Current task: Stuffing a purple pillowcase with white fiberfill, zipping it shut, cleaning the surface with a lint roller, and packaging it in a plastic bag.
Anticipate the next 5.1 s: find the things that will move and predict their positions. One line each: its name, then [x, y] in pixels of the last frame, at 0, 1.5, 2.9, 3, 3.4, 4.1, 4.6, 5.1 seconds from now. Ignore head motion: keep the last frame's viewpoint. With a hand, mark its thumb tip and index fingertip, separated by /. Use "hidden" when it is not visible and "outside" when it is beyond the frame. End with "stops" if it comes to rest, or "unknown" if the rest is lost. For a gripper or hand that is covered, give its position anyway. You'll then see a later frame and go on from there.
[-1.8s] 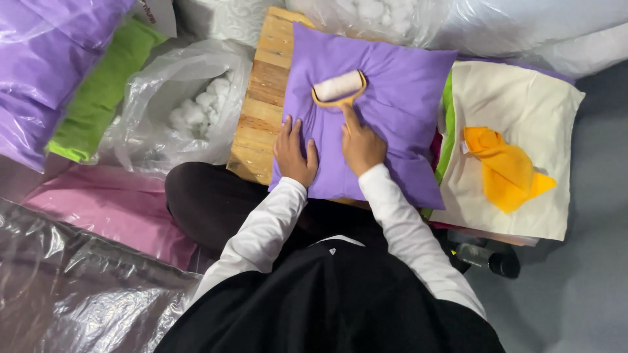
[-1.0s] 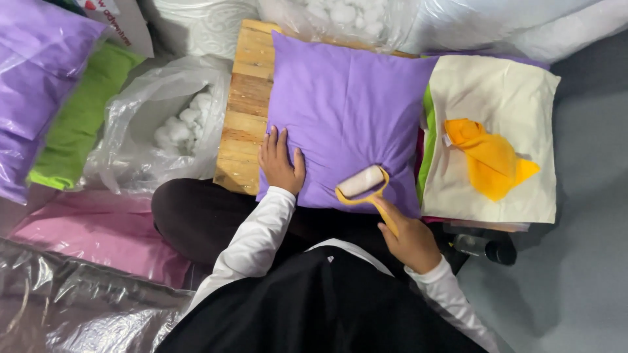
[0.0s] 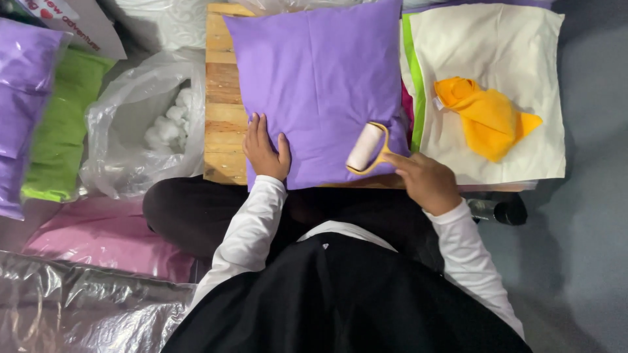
purple pillow: [319, 96] [323, 94] [324, 97] [325, 99] [331, 145] [324, 97] [325, 97] [327, 101]
lint roller with yellow handle: [375, 151] [389, 109] [390, 122] [388, 117] [523, 84] [379, 76] [285, 55] [316, 112]
left hand: [284, 135]/[266, 116] [360, 160]/[352, 126] [278, 157]/[236, 139] [275, 159]/[234, 140] [186, 154]/[190, 134] [294, 125]/[269, 98] [261, 108]/[242, 88] [258, 108]/[256, 95]
right hand: [400, 173]/[384, 157] [400, 136]/[397, 114] [392, 154]/[407, 134] [385, 152]/[398, 143] [469, 149]/[481, 140] [373, 121]/[384, 111] [295, 83]/[288, 62] [331, 145]/[321, 122]

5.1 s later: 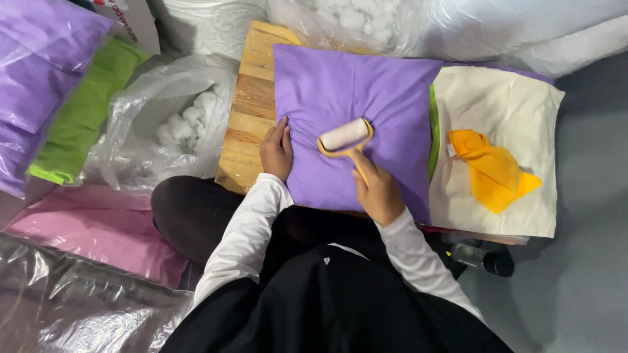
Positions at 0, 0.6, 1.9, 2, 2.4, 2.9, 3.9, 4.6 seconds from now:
lint roller with yellow handle: [347, 142] [344, 152] [321, 191] [347, 194] [424, 211] [385, 87] [415, 128] [426, 202]
left hand: [289, 128]/[289, 116] [299, 141]/[291, 143] [294, 151]/[290, 153] [295, 151]/[291, 151] [311, 151]/[289, 125] [358, 177]/[346, 143] [364, 192]/[347, 143] [362, 187]/[344, 142]
right hand: [356, 174]/[350, 152] [346, 182]/[343, 162] [345, 210]/[327, 203] [370, 218]/[354, 208] [442, 243]/[436, 215] [389, 107]/[389, 86] [412, 148]/[416, 131] [423, 232]/[426, 208]

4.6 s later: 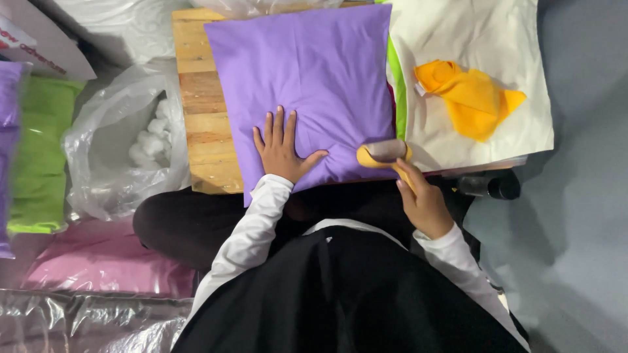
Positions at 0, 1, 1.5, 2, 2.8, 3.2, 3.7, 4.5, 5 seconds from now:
lint roller with yellow handle: [386, 156] [317, 63] [421, 109] [450, 52] [474, 44] stops
clear plastic packaging bag: hidden hidden hidden hidden [417, 108] [422, 105] [412, 105] [405, 104] [402, 102]
stack of cream, green and pink pillowcases: [469, 80] [469, 80] [469, 80] [469, 80] [510, 69] [515, 69] [510, 60] [510, 68] [504, 67]
left hand: [329, 154]/[296, 112] [322, 147]/[291, 113] [281, 127]/[234, 115] [263, 124]/[238, 111] [410, 109]/[400, 89] [411, 112]/[408, 109] [423, 106]/[422, 98] [410, 105]/[415, 97] [365, 113]/[374, 102]
right hand: [399, 183]/[397, 158] [323, 91]/[318, 66] [432, 145]/[434, 120] [392, 104]/[422, 78] [460, 90]/[462, 84] [468, 89]/[466, 81] [442, 89]/[453, 86] [432, 94]/[457, 86] [446, 93]/[464, 79]

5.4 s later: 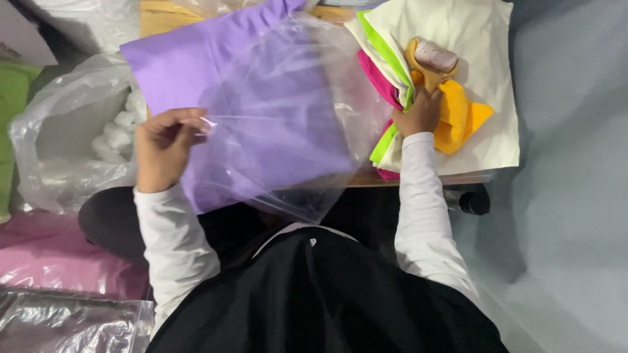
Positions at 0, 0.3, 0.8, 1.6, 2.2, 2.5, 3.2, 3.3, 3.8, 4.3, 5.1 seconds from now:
purple pillow: [245, 106] [245, 106] [245, 106] [306, 96] [334, 93] [343, 93] [478, 140] [477, 132] [336, 135] [329, 156] [333, 137]
clear plastic packaging bag: [289, 118] [208, 112] [222, 118] [175, 125] [222, 115] [189, 131] [232, 66] [242, 67] [202, 96] [197, 108] [274, 47]
stack of cream, green and pink pillowcases: [446, 86] [444, 85] [439, 87] [422, 90] stops
left hand: [197, 124]/[202, 114] [119, 159]/[108, 147] [255, 191]/[234, 150] [104, 154]/[109, 172] [244, 170]/[255, 161] [178, 143]/[200, 135] [298, 84]/[317, 50] [298, 80]/[322, 37] [280, 132]/[281, 90] [274, 127]/[270, 76] [252, 150]/[217, 127]
right hand: [397, 108]/[413, 97] [394, 111]/[413, 89] [379, 113]/[396, 91] [374, 86]/[355, 80] [316, 93]/[357, 35] [352, 81]/[356, 49] [529, 156]/[539, 137] [503, 157]/[511, 130] [338, 129]/[339, 103] [299, 125]/[293, 105] [322, 131]/[328, 92]

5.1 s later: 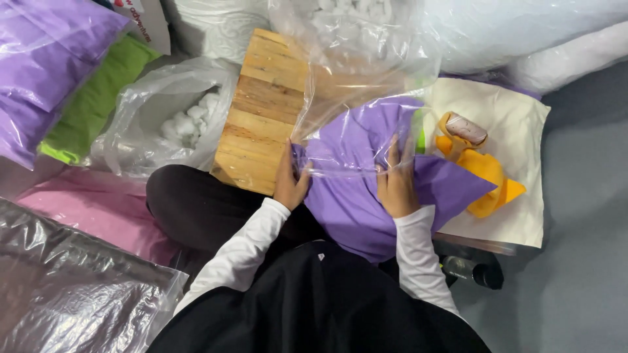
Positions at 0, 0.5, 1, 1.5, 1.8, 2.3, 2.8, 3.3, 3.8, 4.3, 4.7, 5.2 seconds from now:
purple pillow: [378, 176] [389, 175] [354, 164] [340, 154] [332, 141] [330, 133] [338, 142] [347, 145] [346, 131] [344, 161] [335, 119] [333, 112]
clear plastic packaging bag: [358, 88] [361, 81] [322, 80] [303, 87] [295, 76] [294, 63] [342, 96] [347, 91] [339, 80] [339, 125] [330, 105] [325, 97]
left hand: [311, 166]/[289, 139] [311, 180]/[310, 150] [299, 182]/[307, 149] [314, 190]/[323, 170] [321, 163]/[336, 145] [374, 100]/[377, 96] [351, 190]/[358, 163] [310, 163]/[289, 144] [315, 170]/[297, 153] [313, 205]/[293, 180] [323, 218]/[321, 202] [298, 178]/[304, 172]
right hand: [376, 167]/[393, 136] [344, 147]/[347, 130] [330, 147]/[339, 126] [292, 134]/[280, 116] [276, 141]/[275, 111] [320, 110]/[330, 84] [337, 120]/[357, 101] [302, 129]/[324, 97] [308, 112]/[327, 77] [303, 144]/[325, 105] [296, 101]/[317, 58] [292, 96]/[316, 52]

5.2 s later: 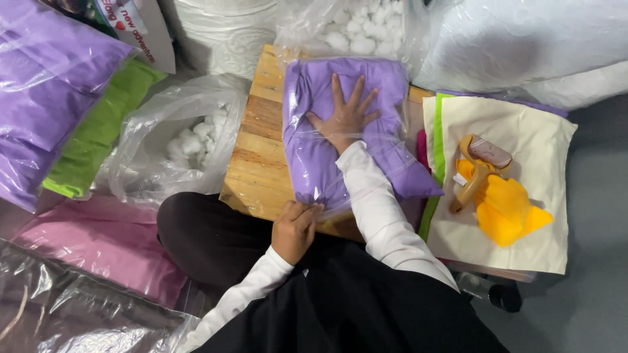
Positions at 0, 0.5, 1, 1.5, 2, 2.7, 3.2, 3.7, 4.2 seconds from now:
purple pillow: [351, 134] [352, 134] [353, 154] [351, 147] [381, 156] [363, 165] [372, 171] [360, 156] [359, 158]
clear plastic packaging bag: [345, 127] [350, 137] [351, 151] [352, 148] [385, 161] [363, 171] [371, 178] [359, 159] [359, 160]
left hand: [317, 214]/[323, 208] [351, 200]/[351, 154] [350, 153]/[334, 126] [402, 208]/[421, 196] [414, 269]/[426, 228] [347, 167]/[331, 135] [362, 143]/[346, 108] [369, 158]/[362, 126] [368, 158]/[360, 125]
right hand: [308, 119]/[334, 75] [324, 121]/[341, 92] [388, 254]/[414, 191] [388, 233]/[396, 206] [404, 194]/[428, 172] [419, 216]/[421, 195] [444, 242]/[460, 226] [370, 153]/[381, 129] [370, 154]/[380, 129]

